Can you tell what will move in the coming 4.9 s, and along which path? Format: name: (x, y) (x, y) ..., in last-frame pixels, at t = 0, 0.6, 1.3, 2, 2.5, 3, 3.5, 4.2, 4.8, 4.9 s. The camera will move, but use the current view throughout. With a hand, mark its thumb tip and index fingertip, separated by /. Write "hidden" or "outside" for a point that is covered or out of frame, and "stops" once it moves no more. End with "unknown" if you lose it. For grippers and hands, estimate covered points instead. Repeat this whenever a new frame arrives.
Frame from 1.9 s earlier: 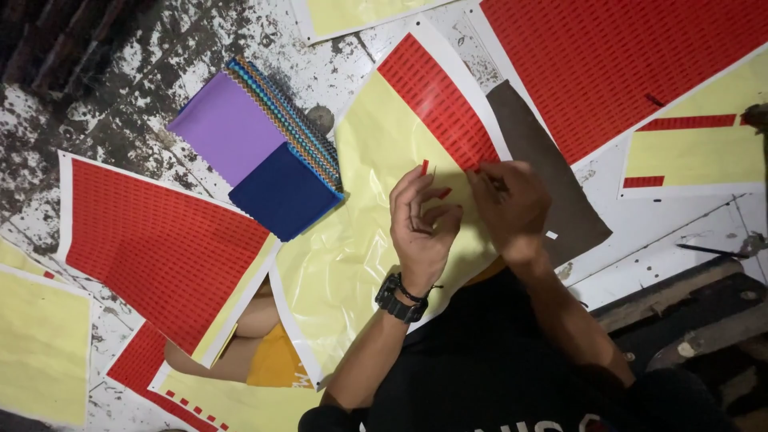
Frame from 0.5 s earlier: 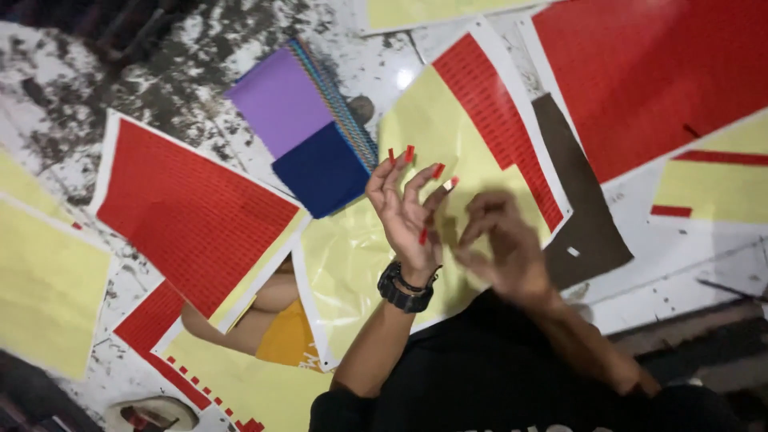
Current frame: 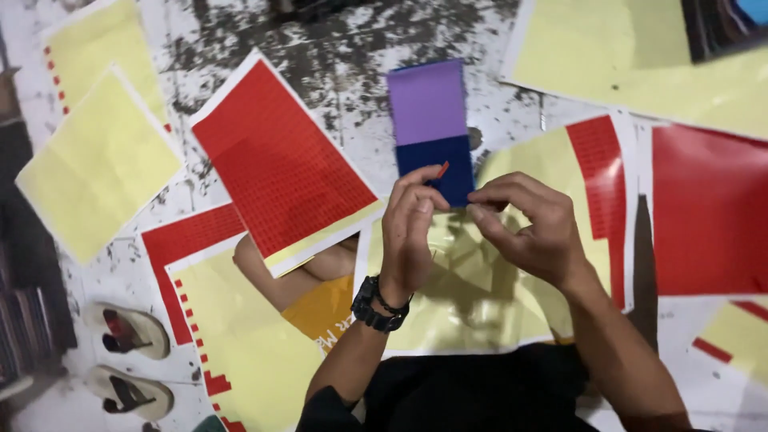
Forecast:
small red sticker: hidden (432, 162) (402, 84) (399, 82) hidden hidden hidden hidden hidden hidden
small red sticker: (443, 169) (385, 152) hidden hidden (392, 91) (410, 85) hidden hidden hidden hidden
small red sticker: hidden hidden hidden hidden hidden hidden hidden (386, 97) (404, 84) (404, 85)
left hand: (426, 201)/(446, 208) (376, 173)/(385, 147) (385, 103)/(392, 95) (371, 100)/(370, 72) (380, 105)/(386, 72) (374, 103)/(379, 69) (390, 97)/(403, 93) (370, 97)/(377, 73) (380, 102)/(393, 90) (386, 99)/(403, 88)
right hand: (470, 209)/(471, 197) (445, 171)/(443, 161) (418, 89)/(418, 89) (410, 74)/(411, 81) (410, 97)/(410, 92) (420, 91)/(421, 90) (429, 84)/(422, 63) (412, 127)/(410, 112) (413, 86)/(411, 87) (416, 85)/(415, 85)

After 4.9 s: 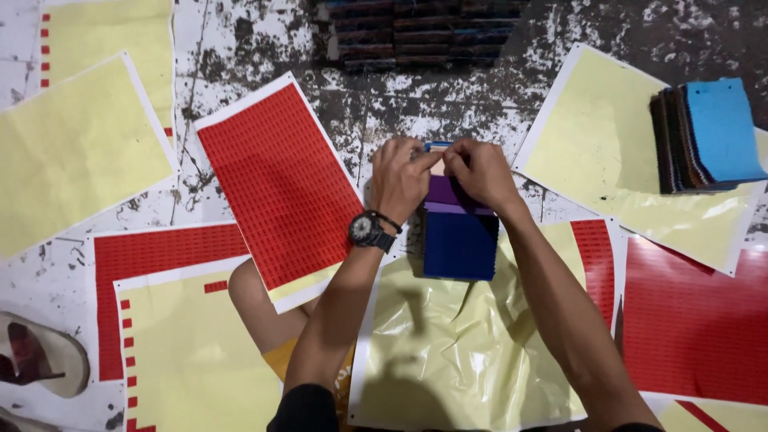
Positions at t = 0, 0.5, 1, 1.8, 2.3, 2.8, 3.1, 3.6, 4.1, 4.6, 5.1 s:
small red sticker: hidden hidden hidden hidden (403, 187) (434, 176) (444, 156) (442, 155) hidden hidden hidden
small red sticker: hidden hidden hidden hidden hidden hidden hidden hidden hidden (436, 183) (440, 155)
left hand: (421, 162)/(438, 155) (418, 160)/(435, 155) (422, 158)/(430, 128) (427, 162)/(440, 160) (408, 145)/(409, 124) (437, 139)/(442, 128) (413, 149)/(421, 141) (425, 159)/(432, 160) (417, 138)/(421, 124) (433, 128)/(446, 126) (431, 161)/(433, 137)
right hand: (448, 155)/(445, 155) (452, 154)/(454, 154) (447, 170)/(446, 164) (450, 166)/(454, 155) (450, 178)/(461, 173) (443, 180)/(439, 176) (453, 158)/(448, 162) (458, 159)/(462, 142) (453, 194)/(460, 186) (442, 189)/(438, 184) (447, 160)/(446, 163)

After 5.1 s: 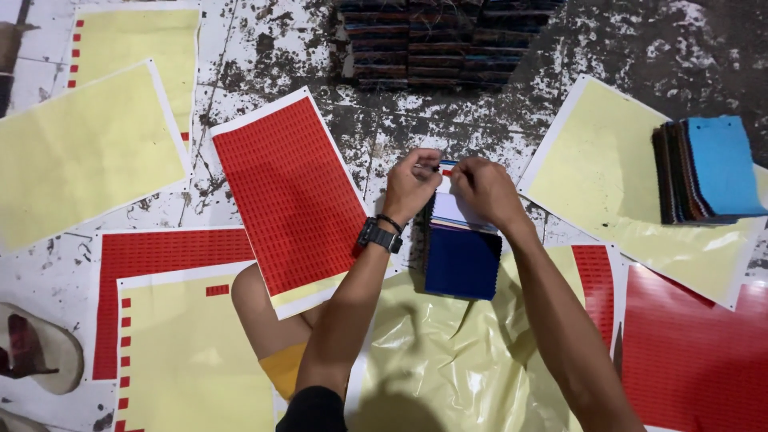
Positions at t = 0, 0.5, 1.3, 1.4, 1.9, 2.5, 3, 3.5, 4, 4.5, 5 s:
crinkled yellow backing sheet with red sticker strip: (478, 348) (478, 348) (478, 348) (478, 348) (478, 348) (478, 348) (486, 357) (486, 335) (492, 336) (507, 338) (505, 341)
left hand: (437, 178)/(440, 156) (444, 178)/(438, 157) (441, 173)/(456, 176) (443, 174)/(456, 177) (441, 166)/(456, 163) (453, 187)/(459, 166) (549, 267)/(561, 259) (582, 362)/(598, 349) (609, 360)/(608, 354) (599, 355)/(601, 321) (595, 352)/(594, 317)
right hand: (453, 178)/(452, 181) (460, 178)/(462, 161) (462, 231)/(466, 215) (462, 230)/(460, 212) (471, 210)/(459, 173) (465, 301)/(457, 278) (596, 334)/(610, 318) (605, 355)/(620, 356) (605, 375)/(618, 363) (615, 350)/(620, 350) (614, 345)/(628, 342)

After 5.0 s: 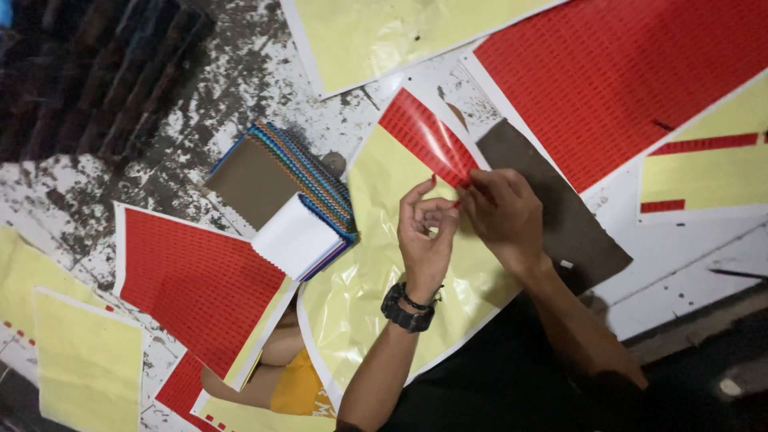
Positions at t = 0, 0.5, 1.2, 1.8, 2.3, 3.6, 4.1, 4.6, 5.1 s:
crinkled yellow backing sheet with red sticker strip: (406, 250) (405, 241) (404, 244) (403, 242) (406, 243) (423, 250) stops
small red sticker: hidden hidden hidden hidden hidden hidden hidden (217, 217) (216, 187)
small red sticker: (433, 179) (430, 177) (435, 171) (408, 161) (391, 164) (352, 178) (222, 251) hidden hidden
small red sticker: hidden hidden hidden (427, 179) (413, 182) (378, 188) hidden hidden hidden
left hand: (454, 212)/(430, 181) (446, 206)/(425, 178) (461, 205)/(428, 172) (448, 203)/(407, 171) (433, 196)/(395, 173) (350, 207)/(345, 186) (220, 281)/(257, 277) (201, 255)/(198, 241) (220, 204)/(218, 199)
right hand: (469, 186)/(472, 176) (467, 185)/(478, 183) (474, 203)/(468, 190) (455, 201)/(459, 194) (455, 176)/(458, 179) (415, 244)/(424, 235) (270, 270)/(264, 261) (222, 220)/(225, 206) (225, 181)/(226, 177)

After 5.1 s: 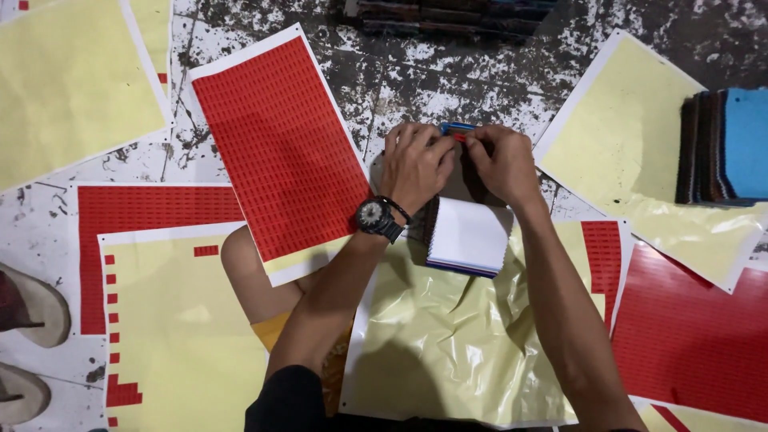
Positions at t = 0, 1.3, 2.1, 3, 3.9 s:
left hand: (450, 150)/(449, 145) (437, 150)/(457, 125) (439, 150)/(456, 126) (450, 147)/(455, 145) (438, 145)/(464, 118)
right hand: (469, 141)/(465, 138) (467, 152)/(467, 146) (466, 159)/(465, 153) (472, 146)/(482, 126) (473, 154)/(469, 152)

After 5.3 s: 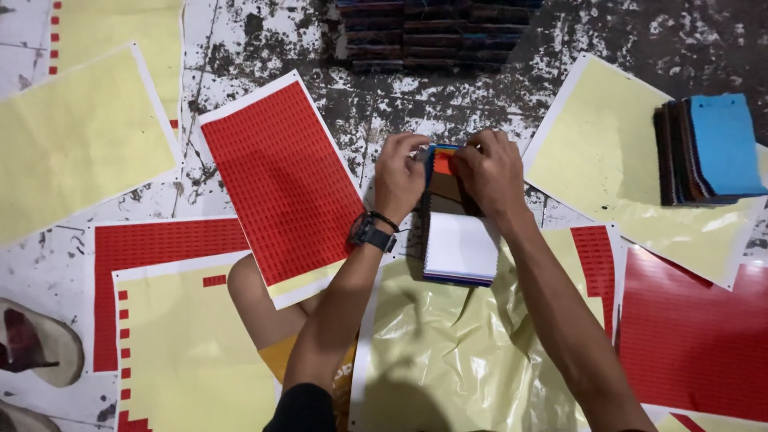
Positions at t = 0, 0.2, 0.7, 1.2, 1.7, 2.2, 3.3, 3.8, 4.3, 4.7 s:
small red sticker: hidden (425, 161) (445, 167) hidden hidden hidden hidden hidden hidden hidden
small red sticker: hidden hidden hidden hidden (411, 177) (444, 184) (446, 153) hidden hidden hidden
small red sticker: hidden (409, 191) (426, 200) (414, 193) (402, 187) (432, 195) hidden (427, 187) (444, 179) (445, 157)
left hand: (410, 163)/(432, 140) (412, 151)/(415, 127) (431, 162)/(445, 137) (432, 162)/(444, 160) (414, 151)/(421, 133) (449, 152)/(456, 145) (425, 164)/(441, 154) (435, 138)/(443, 133) (424, 133)/(429, 122) (436, 159)/(436, 138)
right hand: (456, 158)/(460, 157) (454, 199)/(457, 183) (453, 169)/(453, 167) (450, 167)/(452, 162) (457, 188)/(462, 181) (454, 192)/(449, 188) (456, 159)/(459, 155) (450, 195)/(448, 183) (455, 184)/(452, 180) (455, 161)/(453, 163)

